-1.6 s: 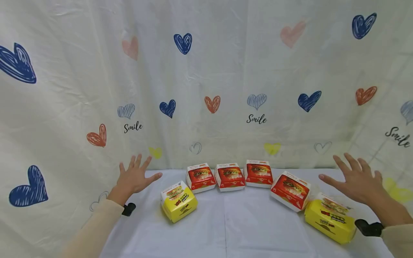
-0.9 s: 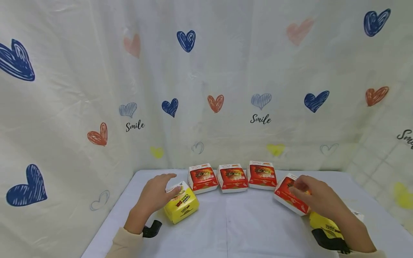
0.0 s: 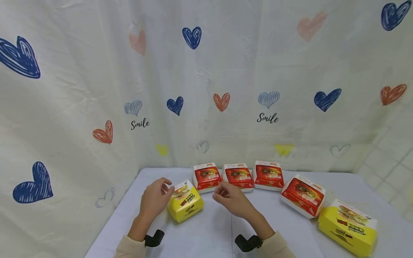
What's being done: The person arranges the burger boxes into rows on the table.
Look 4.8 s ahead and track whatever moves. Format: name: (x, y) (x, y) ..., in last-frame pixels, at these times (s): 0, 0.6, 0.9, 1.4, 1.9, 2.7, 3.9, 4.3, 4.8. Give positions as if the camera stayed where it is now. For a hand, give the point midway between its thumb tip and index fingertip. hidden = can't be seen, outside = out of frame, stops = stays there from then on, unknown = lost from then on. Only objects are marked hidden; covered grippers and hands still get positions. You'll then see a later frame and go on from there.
yellow and white burger box: (185, 201) (185, 201) (185, 201) (185, 202) (184, 206) (189, 212) (199, 213) stops
left hand: (178, 187) (177, 188) (179, 190) (181, 195) (181, 198) (187, 204) (196, 203) stops
right hand: (219, 196) (207, 203) (205, 204) (203, 206) (203, 207) (211, 209) (215, 202) stops

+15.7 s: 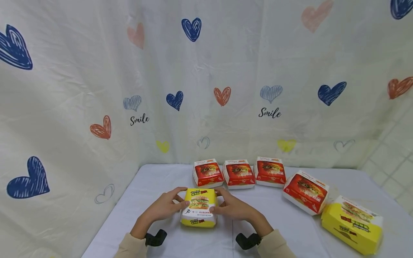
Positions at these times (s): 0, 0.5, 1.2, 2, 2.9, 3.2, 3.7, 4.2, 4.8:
left hand: (195, 197) (194, 197) (192, 189) (195, 170) (201, 174) (202, 175) (201, 175) stops
right hand: (217, 200) (216, 200) (221, 194) (220, 171) (216, 173) (216, 175) (216, 179) stops

